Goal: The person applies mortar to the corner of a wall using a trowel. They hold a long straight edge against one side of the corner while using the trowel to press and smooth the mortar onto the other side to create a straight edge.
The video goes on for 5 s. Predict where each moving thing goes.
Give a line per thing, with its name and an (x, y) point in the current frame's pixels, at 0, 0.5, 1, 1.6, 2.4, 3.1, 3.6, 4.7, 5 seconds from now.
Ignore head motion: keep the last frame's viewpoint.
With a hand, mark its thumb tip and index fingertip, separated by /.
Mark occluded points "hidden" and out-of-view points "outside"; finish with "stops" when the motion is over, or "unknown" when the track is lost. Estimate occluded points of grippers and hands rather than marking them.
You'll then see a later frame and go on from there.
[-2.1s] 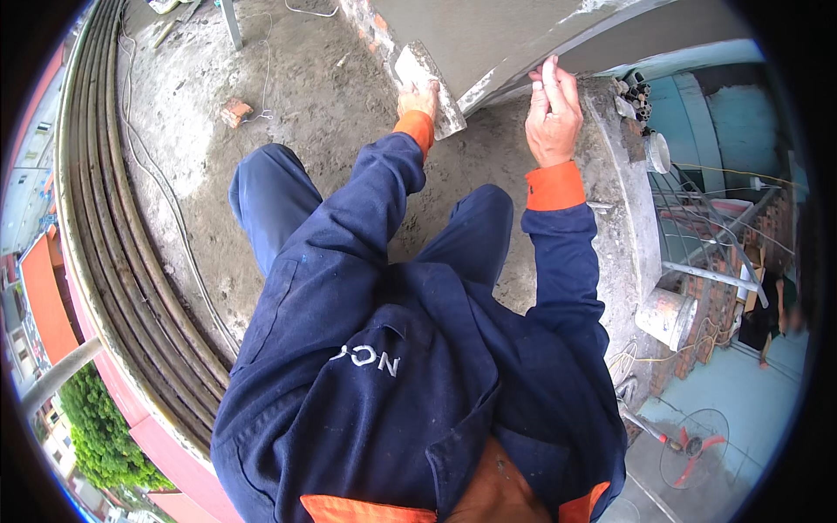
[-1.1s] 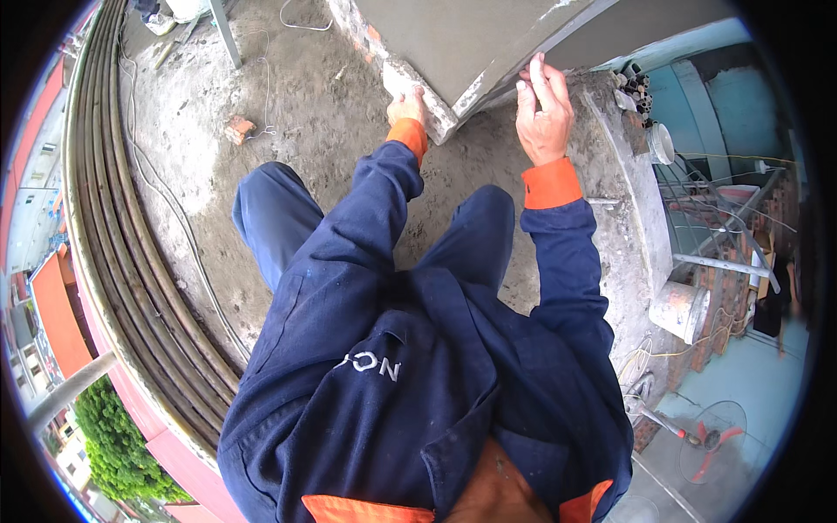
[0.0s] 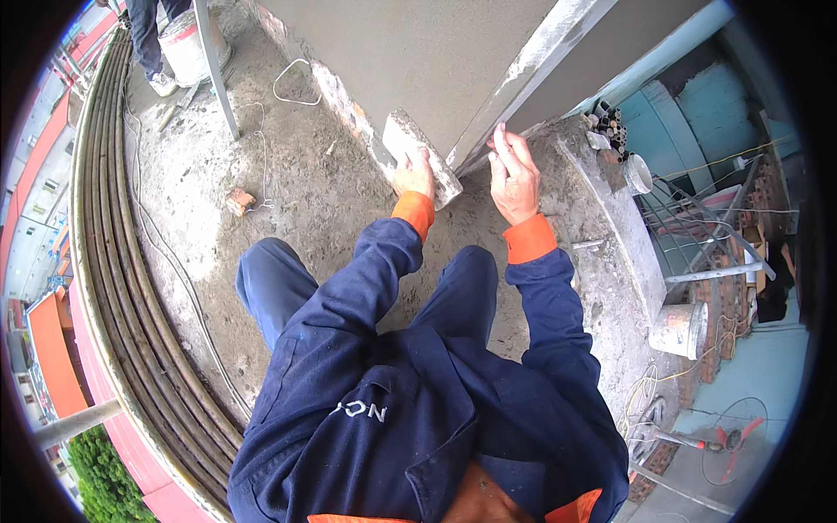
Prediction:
white rectangular foam float: (421, 157) (520, 30) (461, 85) outside (422, 77) (454, 25) (464, 26) (491, 25) (498, 19)
long aluminium straight edge: (526, 76) (510, 100) (544, 41) (544, 35) (524, 68) (515, 74) (514, 68) (533, 54) (523, 83)
left hand: (431, 150)/(409, 155) outside (472, 117)/(440, 76) outside (424, 112)/(397, 60) (468, 71)/(394, 9) (485, 73)/(413, 14) (491, 68)/(470, 9) (490, 58)/(471, 6)

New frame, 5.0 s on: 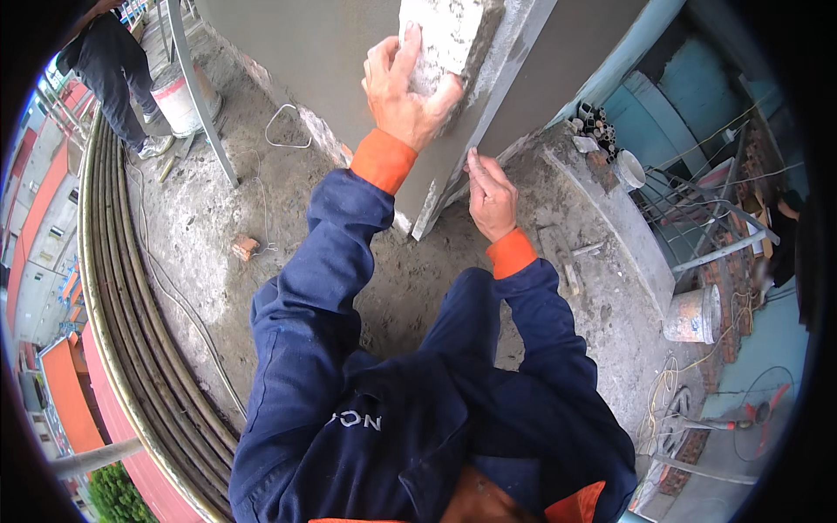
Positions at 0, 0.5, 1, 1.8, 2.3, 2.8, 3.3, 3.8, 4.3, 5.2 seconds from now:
white rectangular foam float: (447, 42) (437, 84) (377, 116) (423, 167) (436, 198) (445, 221) (452, 238) (394, 177) (370, 230) (383, 226)
long aluminium straight edge: (487, 98) (516, 86) (526, 89) (502, 108) (501, 112) (498, 109) (489, 129) (488, 123) (470, 149) (470, 149)
left hand: (447, 81)/(418, 34) (441, 130)/(407, 91) (399, 125)/(369, 115) (439, 190)/(401, 172) (437, 225)/(409, 193) (439, 243)/(415, 207) (445, 257)/(424, 219) (408, 199)/(372, 173) (385, 243)/(351, 224) (394, 236)/(363, 216)
right hand: (476, 172)/(469, 149) (486, 172)/(476, 148) (487, 174)/(477, 149) (489, 167)/(478, 143) (489, 167)/(477, 146) (486, 165)/(475, 146) (487, 164)/(477, 143) (486, 163)/(476, 142) (453, 177)/(477, 145) (454, 172)/(475, 142)

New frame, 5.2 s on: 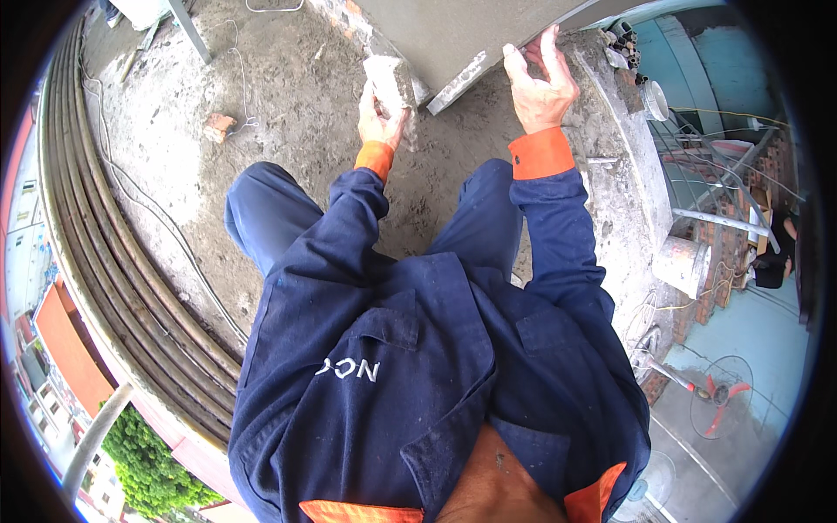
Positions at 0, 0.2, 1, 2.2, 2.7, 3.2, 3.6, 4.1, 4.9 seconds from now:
white rectangular foam float: (394, 97) (397, 95) (426, 116) outside hidden (197, 30) (231, 69) (343, 144) (371, 150)
long aluminium straight edge: (536, 29) (536, 29) (530, 44) outside outside outside (609, 3) (589, 172) (535, 177)
left hand: (407, 109)/(369, 84) (412, 107)/(374, 81) (429, 105)/(394, 95) outside unknown
right hand: (509, 49)/(546, 24) (510, 50)/(545, 25) (526, 49)/(545, 28) (535, 56)/(528, 25) (490, 54)/(525, 27) (486, 44)/(528, 30) (576, 43)/(613, 42) (571, 189)/(584, 183) (415, 190)/(432, 151)

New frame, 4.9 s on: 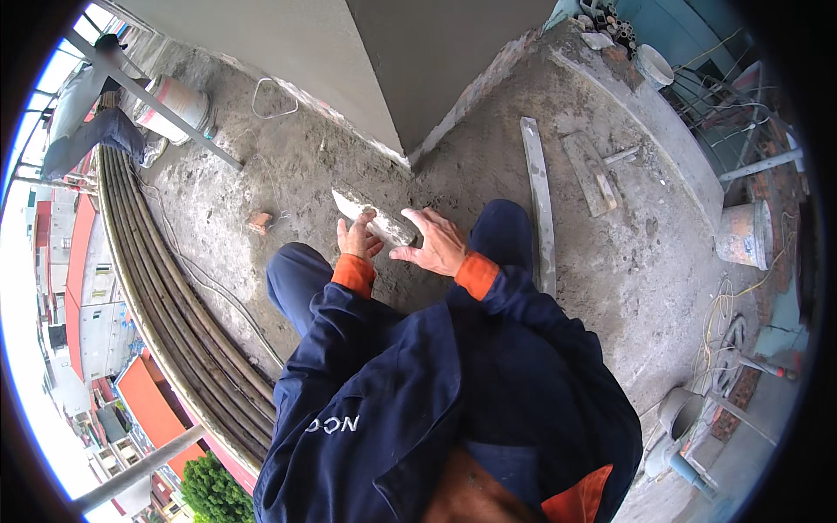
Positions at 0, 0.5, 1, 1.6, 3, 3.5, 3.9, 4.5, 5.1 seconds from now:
white rectangular foam float: (374, 220) (326, 197) (330, 225) (445, 173) outside outside (505, 129) (442, 145) (453, 159)
left hand: (371, 213)/(340, 222) (256, 216)/(261, 233) (307, 214)/(305, 217) (299, 199)/(290, 198) (302, 209)/(296, 210) (300, 209)/(293, 209) (308, 201)/(302, 202) (308, 202)/(301, 201) (317, 193)/(310, 192)
right hand: (398, 248)/(410, 210) (357, 203)/(362, 189) (351, 232)/(353, 206) (425, 196)/(464, 165) (385, 31)/outside outside (508, 111)/(510, 117) (458, 137)/(448, 139) (477, 151)/(457, 144)

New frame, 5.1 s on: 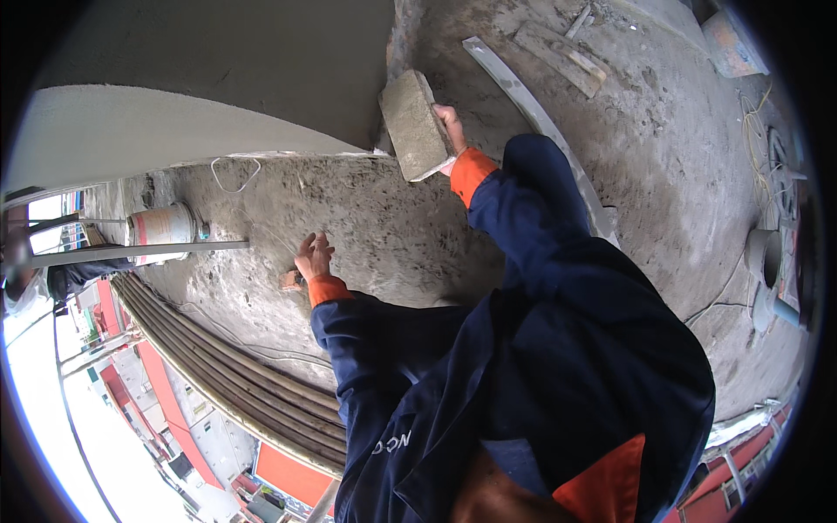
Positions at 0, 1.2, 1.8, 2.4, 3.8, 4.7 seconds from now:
white rectangular foam float: (416, 126) (337, 117) (269, 97) (246, 34) (203, 51) hidden
right hand: (433, 104)/(411, 109) (372, 146)/(352, 91) (307, 134)/(293, 75) (268, 75)/(277, 13) (221, 84)/(218, 7) unknown

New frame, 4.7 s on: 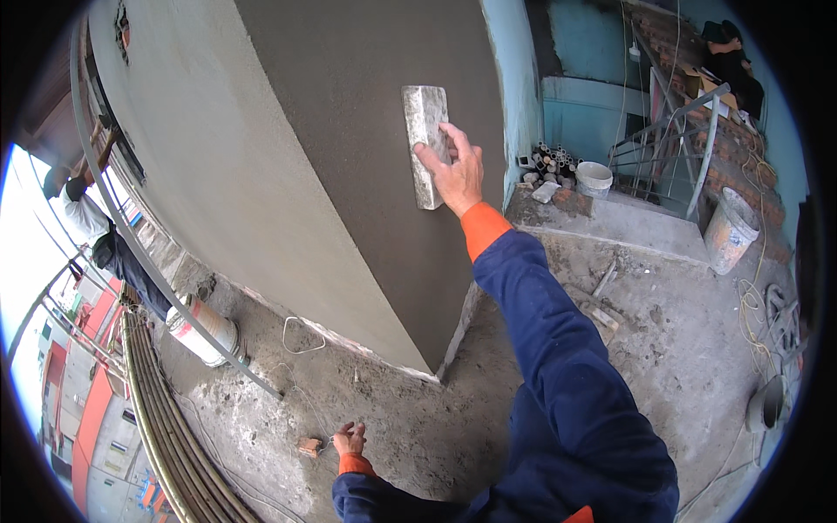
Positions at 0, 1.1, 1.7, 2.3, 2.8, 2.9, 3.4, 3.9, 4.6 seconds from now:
white rectangular foam float: (426, 146) (462, 324) (452, 143) (522, 328) (495, 347) stops
long aluminium straight edge: (533, 349) (533, 349) (533, 349) (533, 349) (537, 339) (557, 365) (555, 342) (502, 330) (502, 330)
left hand: (361, 425)/(353, 423) (366, 416)/(357, 414) (373, 407)/(365, 407) (393, 410)/(389, 415) (393, 428)/(385, 423) (394, 435)/(386, 429) (390, 441)/(382, 436) (398, 450)/(390, 441) (408, 449)/(399, 439)
right hand: (412, 155)/(436, 127) (463, 311)/(470, 315) (468, 90)/(476, 84) (543, 307)/(530, 306) (530, 336)/(537, 335) (562, 357)/(572, 356) (549, 371)/(568, 361) (538, 315)/(553, 307) (601, 332)/(585, 331)

